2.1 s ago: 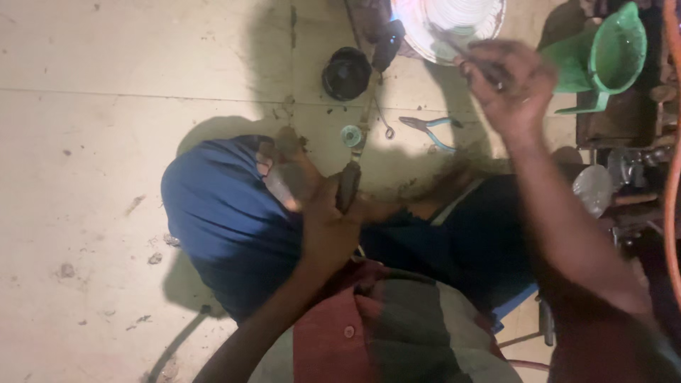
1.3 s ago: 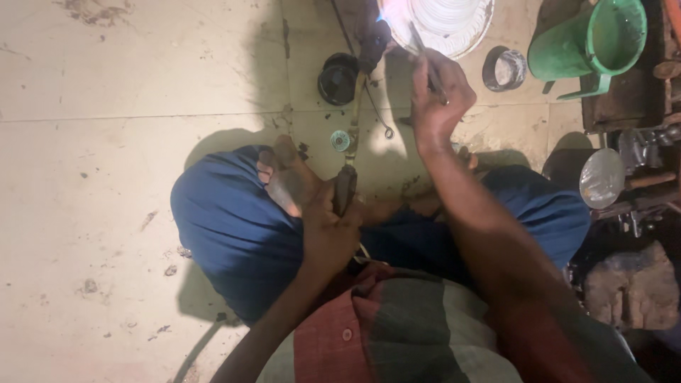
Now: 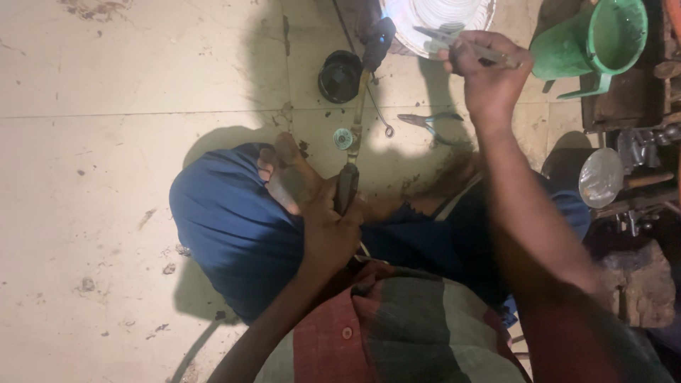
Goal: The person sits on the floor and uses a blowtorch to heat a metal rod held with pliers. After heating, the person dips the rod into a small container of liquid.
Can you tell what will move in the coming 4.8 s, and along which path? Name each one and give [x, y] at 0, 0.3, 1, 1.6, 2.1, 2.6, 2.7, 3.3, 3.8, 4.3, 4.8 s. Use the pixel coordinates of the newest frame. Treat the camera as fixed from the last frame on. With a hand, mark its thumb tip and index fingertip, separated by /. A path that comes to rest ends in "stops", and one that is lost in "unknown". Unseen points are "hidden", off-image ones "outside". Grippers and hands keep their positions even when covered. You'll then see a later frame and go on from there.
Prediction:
gas blowtorch: [359, 117] [358, 117] [360, 117] [358, 117] [359, 118] [357, 118] [357, 118] [374, 127] [371, 128] [385, 104] [383, 105]
long metal tweezers: [468, 47] [473, 49] [428, 70] [424, 69] [425, 68] [425, 67] [424, 67] [406, 140] [409, 111] stops
right hand: [461, 40]/[461, 36] [466, 44]/[467, 38] [429, 90]/[428, 66] [425, 87]/[425, 70] [426, 90]/[426, 69] [424, 85]/[425, 70] [427, 88]/[427, 71] [411, 166]/[402, 146] [422, 151]/[423, 129] [343, 137]/[361, 132] [360, 137]/[368, 126]

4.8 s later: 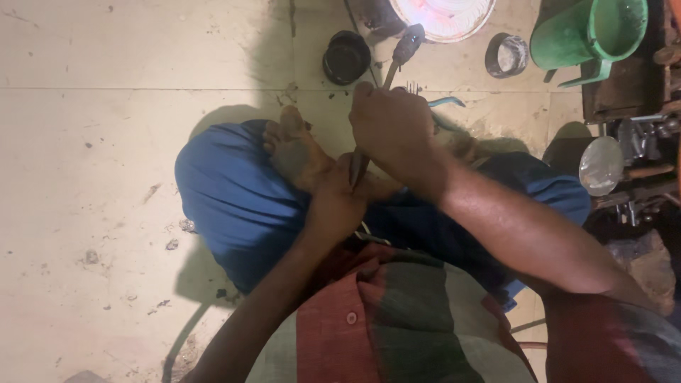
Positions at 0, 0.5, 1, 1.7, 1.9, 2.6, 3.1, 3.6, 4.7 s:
gas blowtorch: [387, 83] [389, 83] [378, 106] [379, 104] [378, 102] [372, 101] [370, 99] [376, 104] [375, 101]
thin metal rod with looped end: [370, 67] [370, 67] [370, 67] [370, 67] [387, 60] [417, 89] [553, 135] [520, 93] [461, 71]
right hand: [364, 117]/[371, 106] [342, 118]/[362, 74] [456, 131]/[459, 128] [389, 113]/[387, 107] [384, 107]/[381, 101] [425, 144]/[426, 133] [535, 193]/[531, 179] [546, 143]/[551, 128] [508, 142]/[501, 119]

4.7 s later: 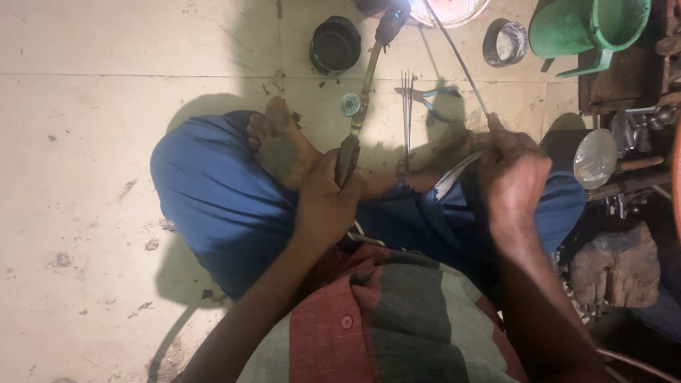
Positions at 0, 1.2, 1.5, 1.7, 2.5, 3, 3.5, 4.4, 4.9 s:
thin metal rod with looped end: [462, 64] [471, 67] [472, 66] [473, 66] [479, 64] [475, 64] [473, 64] [467, 66] [463, 66]
right hand: [500, 139]/[494, 116] [511, 143]/[507, 125] [512, 143]/[508, 123] [510, 144]/[508, 124] [516, 141]/[516, 124] [522, 142]/[511, 127] [515, 137]/[507, 127] [501, 139]/[496, 128] [496, 140]/[492, 134]

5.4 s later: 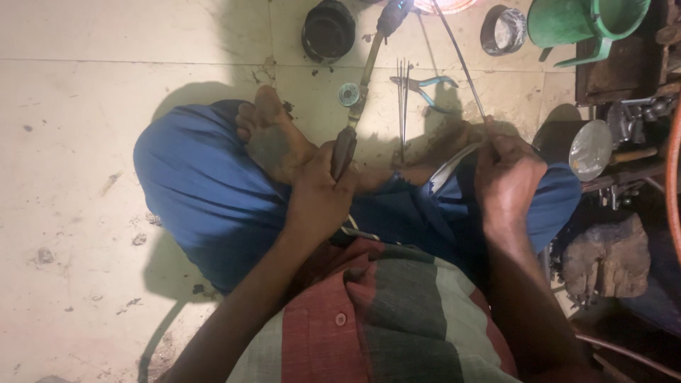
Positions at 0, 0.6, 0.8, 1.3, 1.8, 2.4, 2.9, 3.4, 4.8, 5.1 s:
left hand: [354, 164]/[346, 154] [352, 164]/[345, 151] [352, 163]/[344, 154] [351, 166]/[346, 155] [351, 163]/[343, 142] stops
right hand: [490, 138]/[485, 137] [497, 140]/[491, 142] [503, 132]/[494, 129] [508, 139]/[497, 121] [500, 136]/[492, 120] [491, 136]/[482, 120] [491, 137]/[485, 126] [494, 139]/[489, 135] [506, 136]/[500, 116] [504, 132]/[500, 127]

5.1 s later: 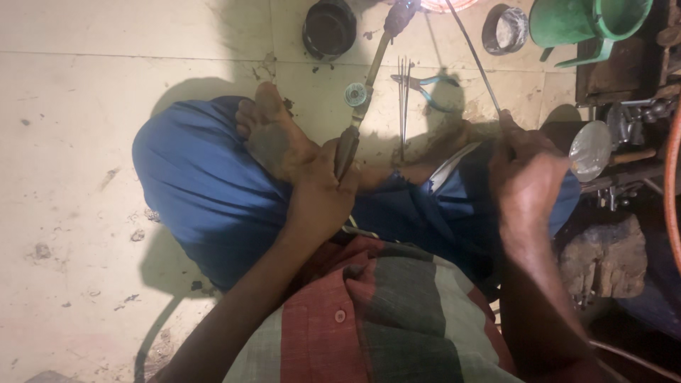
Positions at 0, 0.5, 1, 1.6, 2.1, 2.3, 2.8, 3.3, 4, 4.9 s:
thin metal rod with looped end: [477, 57] [478, 58] [480, 57] [482, 56] [484, 57] [483, 57] [487, 59] stops
right hand: [507, 133]/[503, 128] [513, 133]/[506, 116] [514, 131]/[508, 112] [526, 133]/[515, 115] [521, 126]/[514, 116] [523, 132]/[512, 118] [536, 134]/[523, 133] [531, 126]/[525, 143] [530, 122]/[522, 134] [536, 127]/[524, 132]

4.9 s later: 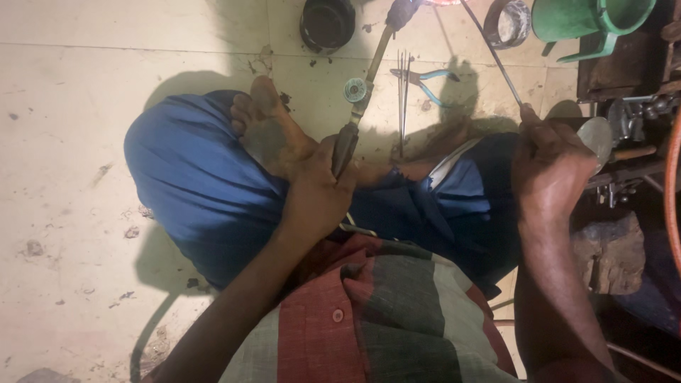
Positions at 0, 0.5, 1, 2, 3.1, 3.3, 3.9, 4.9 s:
thin metal rod with looped end: [494, 53] [491, 54] [491, 54] [492, 55] [490, 55] [487, 53] [465, 59] [477, 58]
right hand: [538, 123]/[526, 128] [532, 119]/[524, 118] [530, 121]/[521, 133] [540, 119]/[525, 113] [531, 124]/[524, 136] [522, 118]/[519, 122] [487, 144]/[490, 121] [513, 139]/[496, 129]

